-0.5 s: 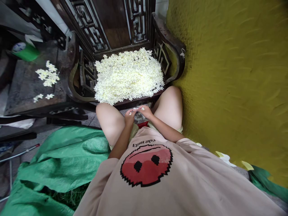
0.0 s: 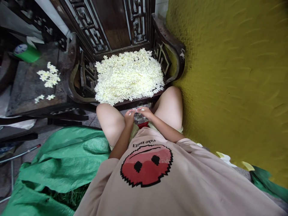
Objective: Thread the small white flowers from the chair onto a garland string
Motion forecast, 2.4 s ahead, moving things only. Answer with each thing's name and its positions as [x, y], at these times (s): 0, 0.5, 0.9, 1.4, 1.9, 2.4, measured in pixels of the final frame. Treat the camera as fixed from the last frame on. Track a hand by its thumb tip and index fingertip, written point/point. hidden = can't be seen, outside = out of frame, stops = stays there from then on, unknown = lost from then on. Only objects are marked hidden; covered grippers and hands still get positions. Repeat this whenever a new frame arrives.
small white flower: hidden [111, 84] [119, 102] [137, 114] [130, 112] [135, 110]
left hand: [135, 110]/[134, 111] [112, 82]/[111, 85] [123, 98]/[123, 98] [142, 113]/[142, 112] [136, 109]/[135, 109] [137, 108]/[137, 109]

